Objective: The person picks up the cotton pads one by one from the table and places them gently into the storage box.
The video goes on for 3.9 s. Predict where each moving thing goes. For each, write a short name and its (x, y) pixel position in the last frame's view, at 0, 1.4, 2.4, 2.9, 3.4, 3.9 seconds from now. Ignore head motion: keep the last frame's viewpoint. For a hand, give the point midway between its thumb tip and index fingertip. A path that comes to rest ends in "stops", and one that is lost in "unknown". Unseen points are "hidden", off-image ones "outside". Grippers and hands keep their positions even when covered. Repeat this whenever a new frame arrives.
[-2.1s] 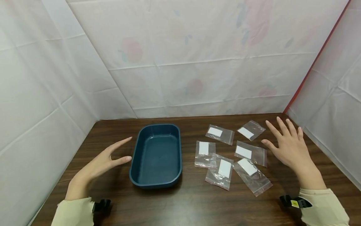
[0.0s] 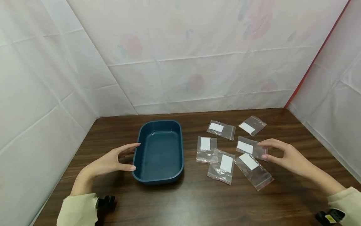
clear zip bag with white cotton pad: (253, 170) (252, 169) (248, 163) (247, 156) (241, 155) (228, 149)
right hand: (256, 152) (250, 182) (247, 173) (246, 161) (242, 153) (228, 146)

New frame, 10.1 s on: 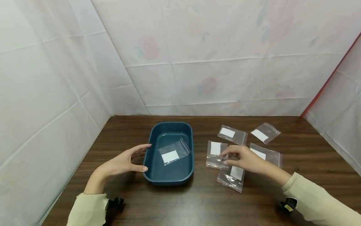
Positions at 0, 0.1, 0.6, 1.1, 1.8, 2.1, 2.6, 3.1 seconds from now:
right hand: (217, 160) (218, 161) (219, 164) (217, 167) (216, 163) (216, 162) (216, 158) (217, 152)

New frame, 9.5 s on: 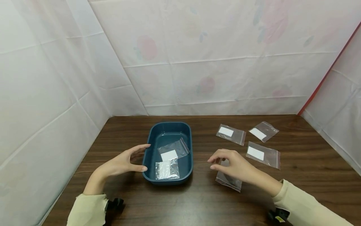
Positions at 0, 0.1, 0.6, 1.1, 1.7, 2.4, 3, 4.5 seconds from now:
clear zip bag with white cotton pad: (230, 177) (230, 177) (230, 177) (230, 177) (230, 177) (233, 169) stops
right hand: (205, 166) (208, 167) (219, 172) (227, 177) (232, 182) (229, 182) (229, 179) (233, 179)

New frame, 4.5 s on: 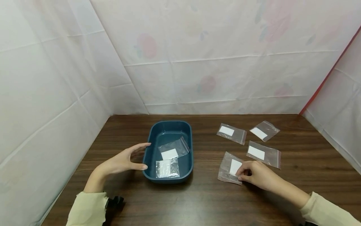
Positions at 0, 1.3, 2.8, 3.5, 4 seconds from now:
clear zip bag with white cotton pad: (231, 169) (231, 164) (204, 149) (189, 149) (179, 150)
right hand: (233, 178) (234, 167) (208, 150) (193, 150) (185, 150)

